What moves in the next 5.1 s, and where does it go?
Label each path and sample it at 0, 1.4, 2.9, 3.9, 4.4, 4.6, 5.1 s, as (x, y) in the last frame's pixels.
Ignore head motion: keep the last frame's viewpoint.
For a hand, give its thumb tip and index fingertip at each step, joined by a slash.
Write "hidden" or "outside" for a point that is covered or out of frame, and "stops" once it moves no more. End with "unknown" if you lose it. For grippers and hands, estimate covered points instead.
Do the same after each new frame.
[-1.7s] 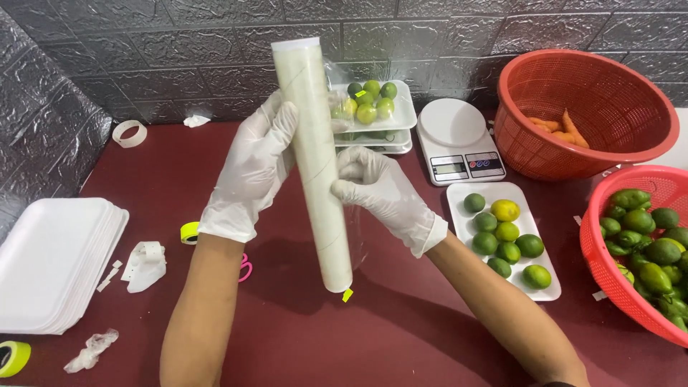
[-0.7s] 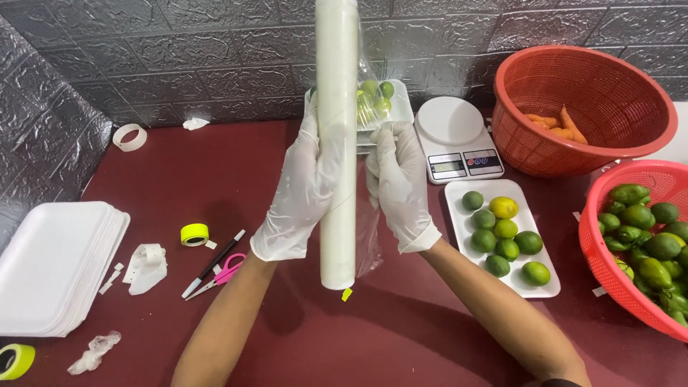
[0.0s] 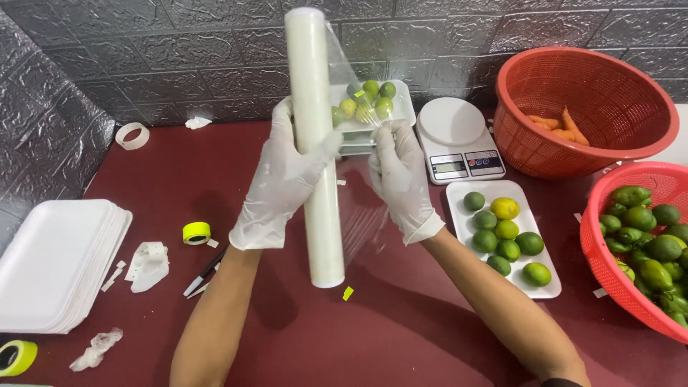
roll of clear cling film: (316, 151) (261, 176) (254, 172) (271, 182) (288, 179) (286, 179) (283, 171)
left hand: (342, 136)/(303, 97) (281, 109)/(310, 141) (269, 114)/(309, 128) (287, 127)/(308, 139) (312, 138)/(327, 115) (309, 136)/(325, 116) (306, 132)/(312, 115)
right hand: (383, 125)/(374, 136) (357, 132)/(341, 120) (392, 115)/(394, 125) (381, 129)/(342, 135) (422, 112)/(405, 121) (432, 114)/(413, 124) (394, 132)/(340, 139)

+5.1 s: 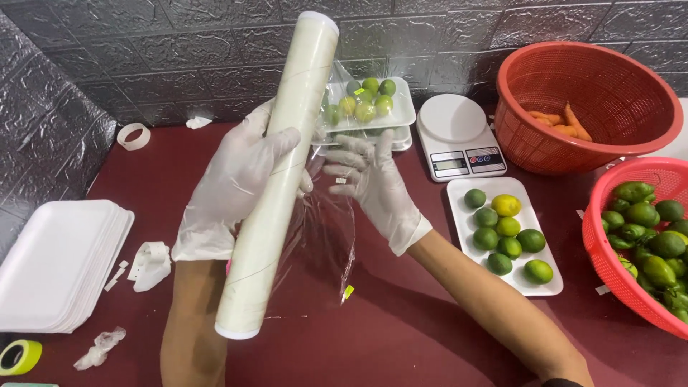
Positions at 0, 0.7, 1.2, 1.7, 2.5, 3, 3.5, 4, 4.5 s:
roll of clear cling film: (278, 172) (279, 178) (283, 180) (288, 177) (292, 165) (288, 169) (287, 204) (288, 258) (285, 267)
left hand: (300, 133)/(307, 116) (301, 137)/(306, 116) (304, 138)/(311, 115) (308, 139)/(313, 111) (318, 132)/(289, 107) (326, 150)/(294, 125) (309, 165)/(293, 166) (304, 224)/(275, 212) (312, 222)/(283, 190)
right hand: (391, 132)/(337, 139) (374, 131)/(344, 140) (404, 120)/(365, 130) (361, 144)/(343, 170) (429, 102)/(422, 118) (453, 118)/(449, 128) (455, 152)/(454, 161) (415, 204)/(418, 205) (408, 226)/(423, 210)

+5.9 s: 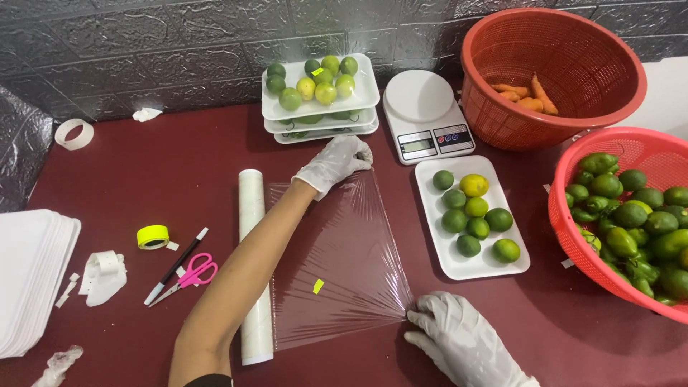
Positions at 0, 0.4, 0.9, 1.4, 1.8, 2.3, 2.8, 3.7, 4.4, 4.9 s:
white foam tray of limes: (471, 216) (471, 216) (471, 216) (471, 216) (471, 216) (471, 216) (471, 216) (472, 218) (463, 231) (440, 238)
left hand: (368, 168)/(369, 167) (368, 169)/(366, 168) (360, 168)/(369, 160) (327, 184)/(345, 178) (330, 179)/(331, 175) (330, 170)/(334, 165) (392, 188)/(398, 174) (450, 158)/(455, 162) (441, 171)/(453, 173) (414, 172)/(429, 177)
right hand: (408, 335)/(412, 315) (421, 367)/(411, 316) (406, 357)/(398, 306) (396, 360)/(391, 317) (396, 360)/(392, 319) (398, 364)/(391, 319) (461, 317)/(451, 286) (504, 278)/(481, 265) (503, 296)/(473, 282) (469, 302)/(443, 292)

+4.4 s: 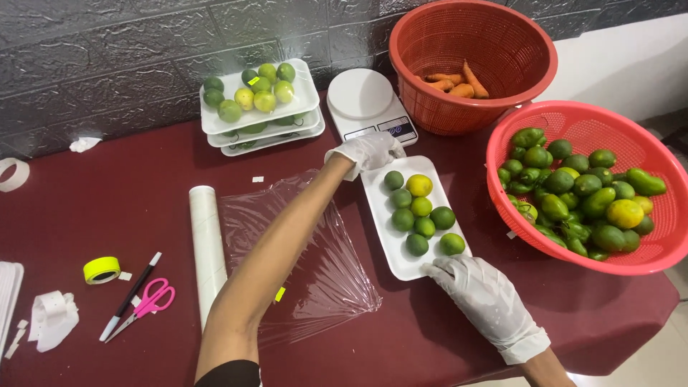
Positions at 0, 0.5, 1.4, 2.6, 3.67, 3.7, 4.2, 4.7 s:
white foam tray of limes: (415, 217) (392, 226) (290, 255) (295, 251) stops
left hand: (390, 162)/(403, 163) (363, 166)/(378, 169) (271, 192)/(286, 192) (272, 189)/(290, 185) (266, 260)/(263, 198) (266, 259)/(264, 198) (217, 241)/(184, 209) (224, 248)/(187, 223)
right hand: (457, 272)/(427, 264) (422, 283)/(397, 278) (299, 313)/(306, 318) (309, 306)/(309, 308) (307, 265)/(285, 196) (305, 264)/(286, 196) (287, 267)/(267, 201) (289, 284)/(268, 232)

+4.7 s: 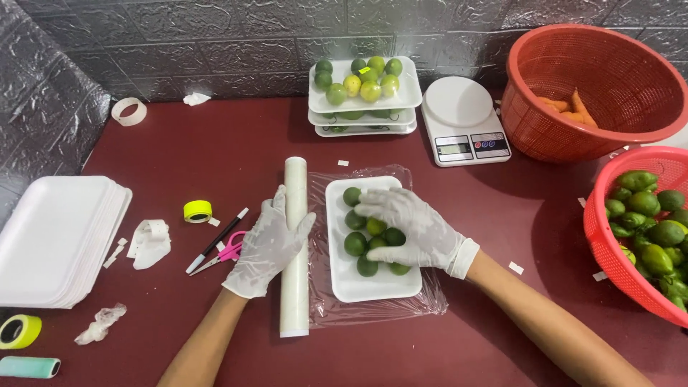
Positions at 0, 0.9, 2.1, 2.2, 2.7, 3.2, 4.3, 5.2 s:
roll of clear cling film: (295, 242) (287, 231) (376, 226) (383, 228) (381, 220) (395, 217) (410, 215) (438, 213)
left hand: (312, 219)/(279, 188) (300, 203)/(281, 178) (384, 210)/(359, 179) (376, 207)/(365, 187) (365, 234)/(347, 201) (367, 234)/(348, 201) (352, 220)/(340, 199) (332, 241)/(338, 202)
right hand: (368, 267)/(356, 213) (340, 250)/(338, 201) (369, 195)/(377, 163) (363, 198)/(385, 158) (354, 192)/(375, 150) (360, 174)/(388, 138) (385, 173)/(403, 152) (392, 165)/(414, 137)

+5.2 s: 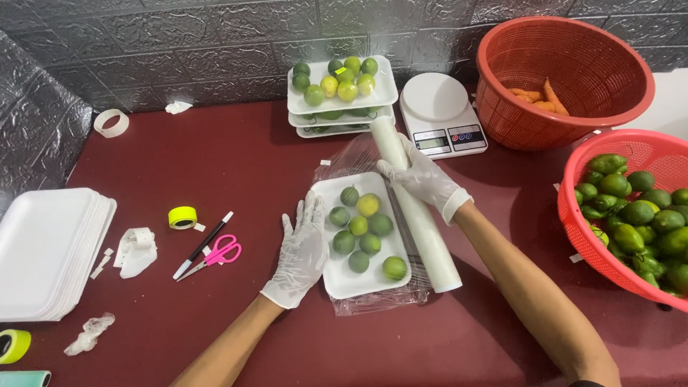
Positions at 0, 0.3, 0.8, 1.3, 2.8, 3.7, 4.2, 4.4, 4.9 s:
roll of clear cling film: (414, 204) (422, 202) (437, 209) (427, 210) stops
left hand: (315, 239)/(319, 200) (314, 238)/(318, 200) (313, 238)/(318, 201) (316, 238)/(317, 200) (343, 173)/(343, 158) (363, 153)/(372, 155) (332, 140)/(351, 152) (335, 151)/(349, 156) (390, 213)/(404, 216)
right hand: (368, 160)/(389, 132) (397, 152)/(405, 135) (401, 174)/(417, 155) (387, 189)/(399, 153) (388, 185)/(381, 175) (390, 184)/(383, 174) (389, 184)/(383, 174) (389, 185)/(383, 175) (387, 187)/(384, 166)

